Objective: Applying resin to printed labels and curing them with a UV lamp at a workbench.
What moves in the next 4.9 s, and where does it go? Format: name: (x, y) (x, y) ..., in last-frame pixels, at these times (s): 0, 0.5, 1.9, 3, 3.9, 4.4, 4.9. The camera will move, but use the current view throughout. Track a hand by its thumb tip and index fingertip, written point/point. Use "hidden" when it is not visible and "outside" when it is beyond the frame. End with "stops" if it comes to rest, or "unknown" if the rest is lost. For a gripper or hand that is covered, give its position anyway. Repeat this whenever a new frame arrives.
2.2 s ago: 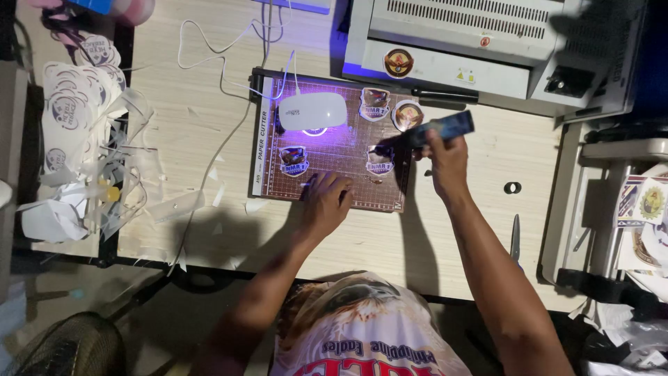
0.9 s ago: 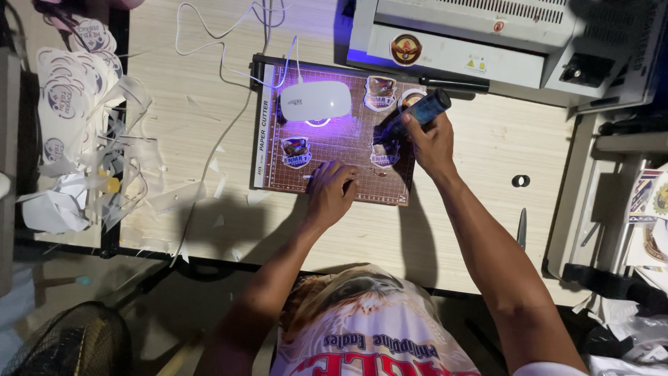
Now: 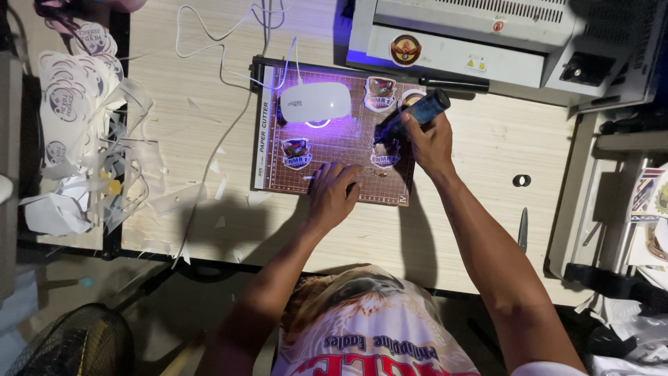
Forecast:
dark resin bottle with nozzle: (415, 115) (415, 113) (425, 112) (432, 115) (440, 118) stops
left hand: (359, 184)/(358, 169) (370, 190)/(371, 164) stops
right hand: (404, 115)/(410, 112) (404, 112)/(412, 110) (413, 112)/(420, 112) (422, 114)/(430, 115) (431, 116)/(438, 119) (432, 118)/(439, 121) (429, 122)/(436, 125)

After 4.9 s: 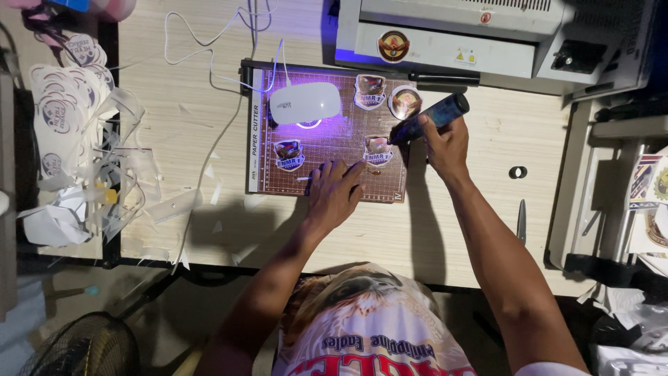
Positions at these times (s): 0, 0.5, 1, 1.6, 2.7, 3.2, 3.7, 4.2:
dark resin bottle with nozzle: (431, 117) (434, 117) (429, 123) (432, 123) (429, 130) (422, 134) (416, 135) (411, 132)
right hand: (422, 117)/(430, 120) (426, 117)/(432, 120) (420, 125)/(427, 126) (422, 124)/(431, 127) (419, 132)/(426, 133) (411, 136)/(419, 136) (405, 138)/(413, 136) (400, 135)/(409, 135)

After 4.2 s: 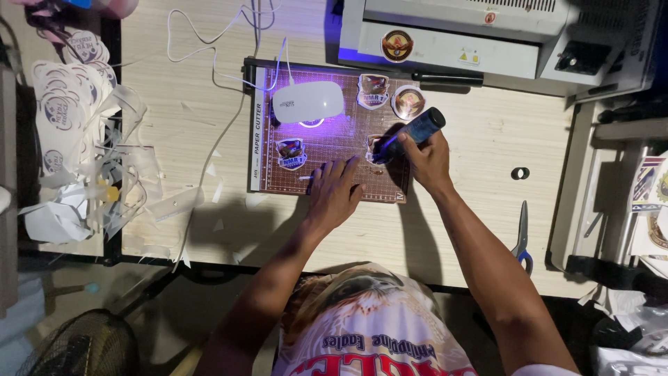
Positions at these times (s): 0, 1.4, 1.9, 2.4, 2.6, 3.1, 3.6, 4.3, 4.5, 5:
right hand: (402, 136)/(410, 136) (396, 128)/(403, 123) (396, 128)/(404, 126) (399, 123)/(407, 118) (400, 121)/(407, 120) (399, 122)/(408, 119) (403, 126)/(411, 125) (404, 131)/(412, 131) (405, 132)/(413, 131) (411, 132)/(418, 133)

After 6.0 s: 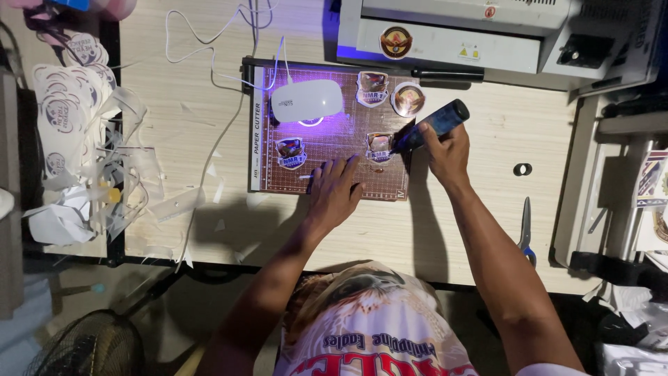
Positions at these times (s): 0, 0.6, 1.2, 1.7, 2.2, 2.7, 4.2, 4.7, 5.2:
dark resin bottle with nozzle: (431, 124) (424, 125) (425, 125) (419, 123) stops
right hand: (422, 124)/(428, 128) (415, 126)/(423, 126) (415, 125)/(423, 127) (408, 124)/(417, 121) (411, 122)/(419, 119) (409, 117)/(417, 115) (407, 115)/(415, 113) (407, 116)/(414, 115) (411, 119)/(418, 120)

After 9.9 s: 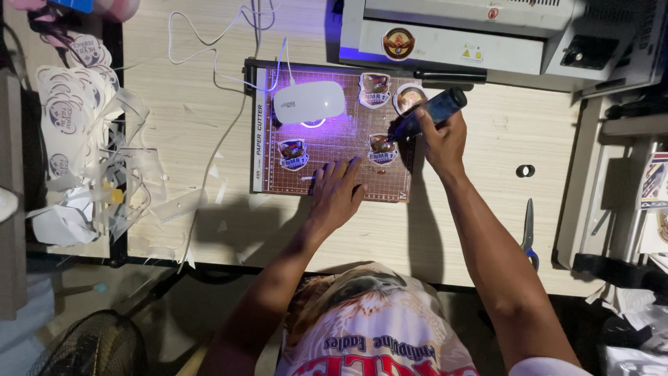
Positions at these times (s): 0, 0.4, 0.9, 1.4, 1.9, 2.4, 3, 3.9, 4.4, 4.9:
dark resin bottle with nozzle: (429, 113) (430, 113) (426, 112) (427, 107) (435, 110) (431, 122) (442, 140) (462, 142) stops
right hand: (421, 111)/(428, 112) (421, 111)/(428, 113) (418, 109)/(425, 110) (417, 106)/(425, 107) (426, 107)/(433, 108) (422, 120)/(428, 123) (461, 126)/(441, 138) (472, 134)/(453, 141) (449, 165)/(452, 163) (478, 159)/(482, 158)

